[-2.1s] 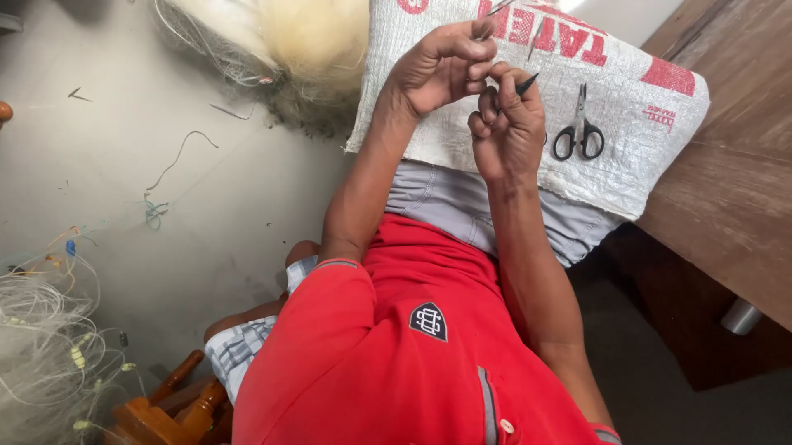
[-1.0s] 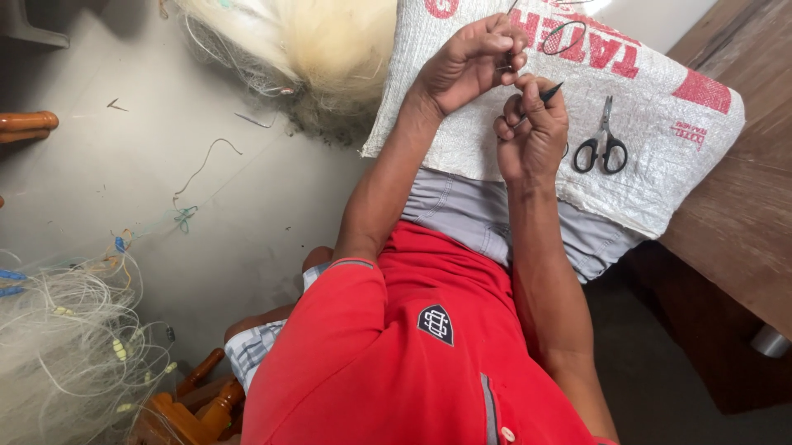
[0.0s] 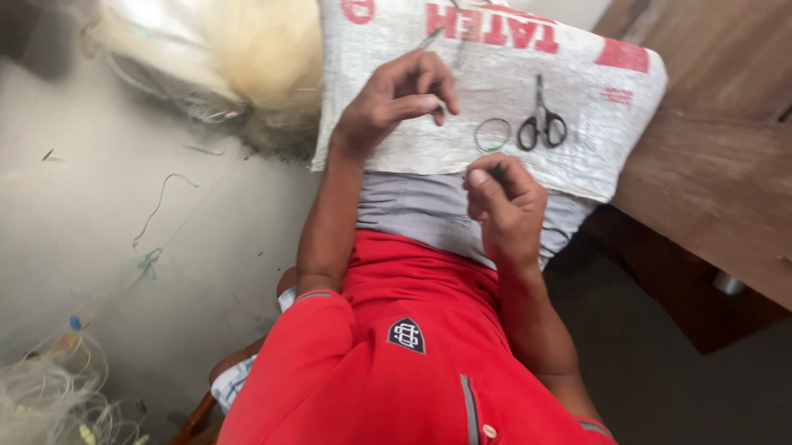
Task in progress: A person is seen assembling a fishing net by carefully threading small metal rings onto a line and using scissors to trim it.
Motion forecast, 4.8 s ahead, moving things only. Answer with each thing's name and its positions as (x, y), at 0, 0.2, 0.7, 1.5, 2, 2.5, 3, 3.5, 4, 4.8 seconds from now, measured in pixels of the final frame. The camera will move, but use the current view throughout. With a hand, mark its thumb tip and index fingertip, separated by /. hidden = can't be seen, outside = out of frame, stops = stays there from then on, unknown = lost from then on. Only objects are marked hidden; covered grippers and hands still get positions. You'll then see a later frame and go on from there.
dark netting needle: (495, 176) (493, 203) (497, 201) (503, 197) (511, 185) (425, 178) (427, 190) (498, 139) (467, 116) hidden
thin metal ring with green tie: (428, 41) (437, 52) (412, 43) (413, 48) (412, 45) (426, 48) (422, 57) (404, 58) (407, 61) (423, 44)
left hand: (441, 102)/(418, 95) (434, 114)/(418, 109) (423, 107)/(398, 103) (421, 116)/(398, 106) (419, 113)/(398, 104) (422, 115)/(404, 111) (432, 137)/(408, 116) (411, 107)/(402, 122) (415, 115)/(408, 127) (427, 123)/(401, 103)
right hand: (475, 173)/(472, 176) (474, 199)/(469, 200) (509, 259)/(492, 239) (492, 187)/(490, 167) (482, 168)/(476, 168) (411, 156)/(405, 139) (404, 166)/(397, 142) (488, 141)/(497, 112) (473, 115)/(453, 105) (325, 260)/(317, 259)

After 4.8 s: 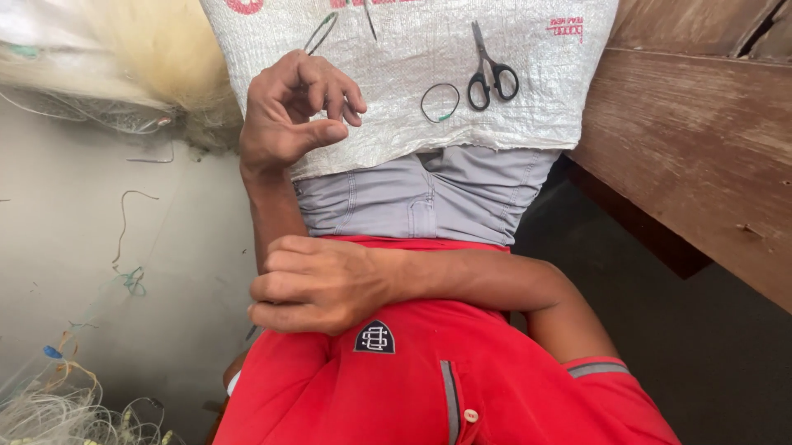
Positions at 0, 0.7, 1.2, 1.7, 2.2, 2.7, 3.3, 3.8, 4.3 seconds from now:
dark netting needle: hidden hidden (382, 99) (380, 103) (366, 108) (381, 95) (399, 80) (386, 75) (384, 79)
thin metal ring with green tie: (319, 33) (292, 33) (295, 33) (296, 34) (318, 37) (295, 27) (290, 31) stops
thin metal ring with green tie: (370, 17) (348, 23) (354, 18) (362, 23) (377, 27) (357, 16) (355, 16) (349, 16) (346, 18)
left hand: (348, 126)/(314, 107) (320, 101)/(287, 112) (326, 103)/(292, 117) (327, 106)/(290, 122) (336, 119)/(312, 124) (324, 99)/(291, 116) (320, 107)/(283, 131) stops
right hand: (261, 313)/(255, 310) (388, 146)/(366, 138) (382, 95)/(369, 94) (382, 95)/(376, 94) (349, 118)/(330, 92) (415, 188)/(402, 177) (383, 88)/(369, 89) (371, 77)/(357, 80) (371, 82)/(356, 84)

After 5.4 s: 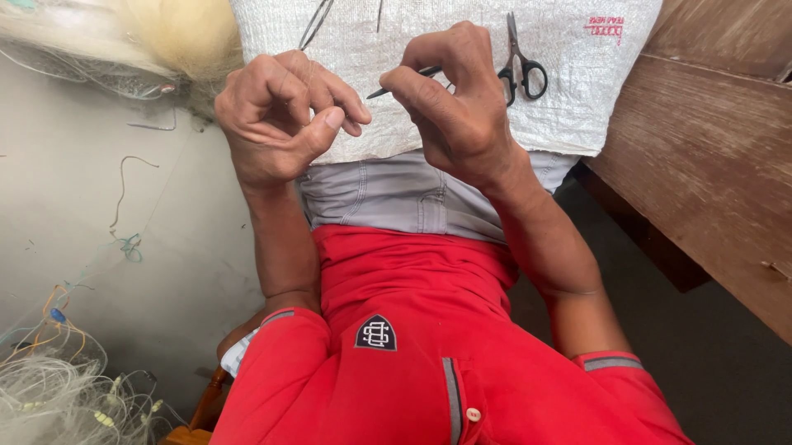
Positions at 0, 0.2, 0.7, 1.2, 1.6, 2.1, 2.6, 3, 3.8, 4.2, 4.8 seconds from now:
dark netting needle: (416, 75) (414, 78) (381, 97) (376, 105) (356, 125) (405, 89) (383, 94) (383, 122) (399, 147) (399, 155) (418, 176)
thin metal ring with green tie: (317, 22) (317, 23) (321, 24) (328, 24) (314, 23) (298, 22) (283, 22) (278, 18) (296, 31) (306, 37) (305, 45)
thin metal ring with green tie: (380, 14) (382, 15) (380, 14) (385, 18) hidden hidden hidden hidden (348, 29) (355, 33) (352, 39)
left hand: (342, 105)/(301, 118) (343, 105)/(303, 118) (346, 100)/(306, 114) (347, 110)/(314, 113) (297, 71)/(275, 65) (280, 49)/(258, 85) (320, 93)/(254, 87) (319, 89)/(261, 89) (313, 112)/(271, 115) (314, 127)/(279, 130) (316, 129)/(279, 136)
right hand: (406, 74)/(389, 79) (401, 80)/(385, 80) (384, 99)/(382, 90) (354, 122)/(336, 108) (367, 161)/(359, 159) (406, 68)/(399, 68) (361, 90)/(359, 93) (354, 125)/(350, 120) (365, 149)/(363, 139) (363, 160)/(368, 148) (383, 173)/(389, 173)

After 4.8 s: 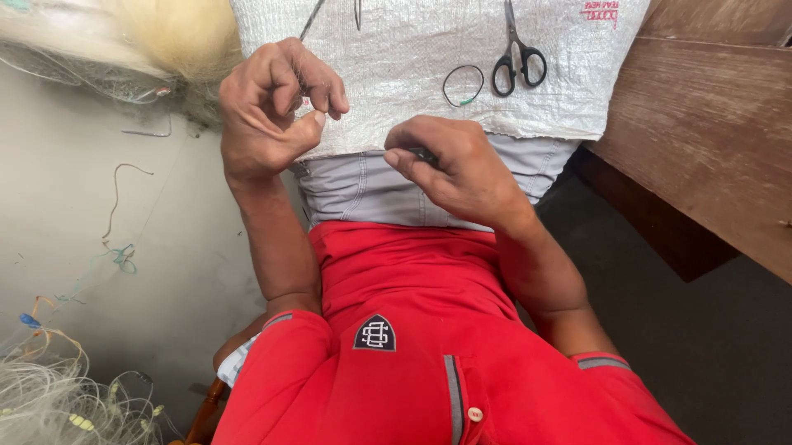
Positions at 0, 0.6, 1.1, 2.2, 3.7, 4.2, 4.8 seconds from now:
dark netting needle: (424, 156) (440, 183) (461, 175) hidden hidden (460, 31) (409, 46)
thin metal ring with green tie: (311, 19) (302, 17) (317, 29) hidden outside outside outside
thin metal ring with green tie: (358, 12) (356, 17) (359, 26) outside outside outside (413, 3)
left hand: (321, 107)/(285, 112) (322, 108)/(280, 110) (330, 122)/(281, 126) (259, 82)/(223, 70) (316, 20)/(326, 39) (343, 40)/(346, 52) (351, 57)/(349, 66)
right hand: (389, 153)/(394, 154) (402, 176)/(391, 177) (426, 179)/(419, 186) (356, 69)/(329, 81) (449, 67)/(449, 27) (442, 26)/(425, 23) (402, 37)/(415, 44)

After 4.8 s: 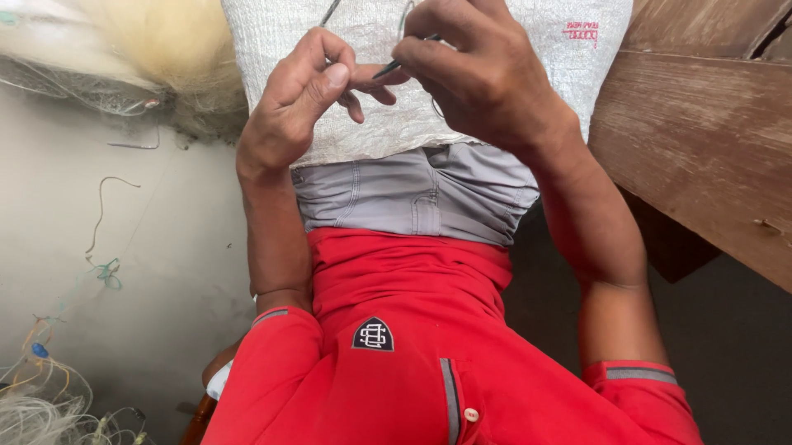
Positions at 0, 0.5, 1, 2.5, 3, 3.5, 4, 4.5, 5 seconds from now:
dark netting needle: (402, 59) (403, 70) (371, 111) (421, 99) (437, 138) (444, 150) (431, 182) (404, 191) (445, 151)
thin metal ring with green tie: (330, 11) (333, 14) (339, 13) (334, 7) (333, 9) (345, 22) (348, 36) (350, 63) (326, 41)
thin metal ring with green tie: (406, 20) (406, 45) (410, 37) (414, 28) (409, 29) (415, 35) (409, 47) (403, 74) (390, 61)
left hand: (347, 70)/(344, 78) (352, 77)/(345, 88) (347, 78)/(355, 86) (368, 96)/(348, 90) (356, 92)/(343, 83) (357, 107)/(349, 92) (359, 121)/(357, 105) (356, 141)/(348, 129) (340, 122)/(327, 117)
right hand: (395, 51)/(408, 58) (409, 50)/(420, 69) (366, 129)/(358, 142) (412, 107)/(406, 81) (416, 147)/(420, 128) (418, 152)/(410, 154) (407, 174)/(397, 176) (398, 178)/(385, 185) (419, 154)/(412, 149)

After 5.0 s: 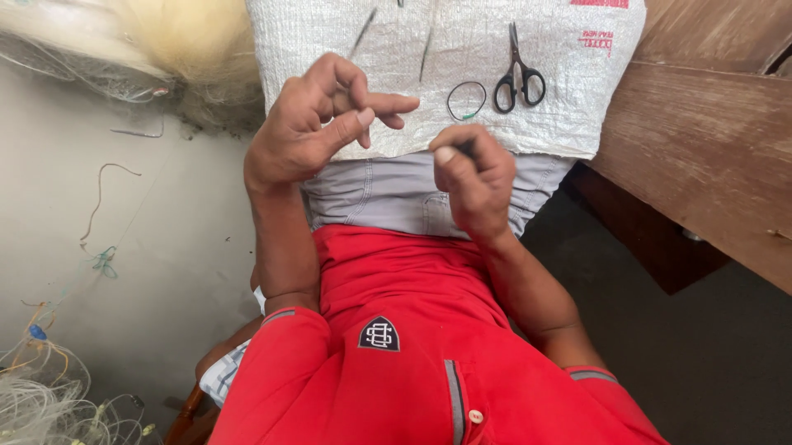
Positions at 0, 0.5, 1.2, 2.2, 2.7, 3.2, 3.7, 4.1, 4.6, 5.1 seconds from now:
dark netting needle: (468, 150) (504, 88) (460, 107) (427, 58) (417, 65) (424, 71) (445, 158) (443, 118) (440, 59) (397, 67)
thin metal ring with green tie: (363, 33) (357, 32) outside outside outside outside outside outside outside outside
thin metal ring with green tie: (424, 57) (423, 54) (375, 11) outside (430, 15) (422, 8) outside outside outside outside
left hand: (370, 115)/(357, 109) (370, 115)/(358, 105) (332, 76)/(316, 62) (317, 25)/(320, 39) (311, 5)/(325, 5) (341, 33)/(336, 20) (348, 65)/(341, 43) (386, 82)/(343, 53) (307, 27)/(312, 37) (336, 44)/(336, 47)
right hand: (442, 151)/(435, 146) (480, 102)/(480, 101) (437, 119)/(429, 116) (409, 46)/(405, 49) (398, 62)/(399, 69) (403, 65)/(403, 74) (412, 166)/(412, 176) (348, 169)/(340, 142) (428, 59)/(399, 47) (398, 58)/(391, 52)

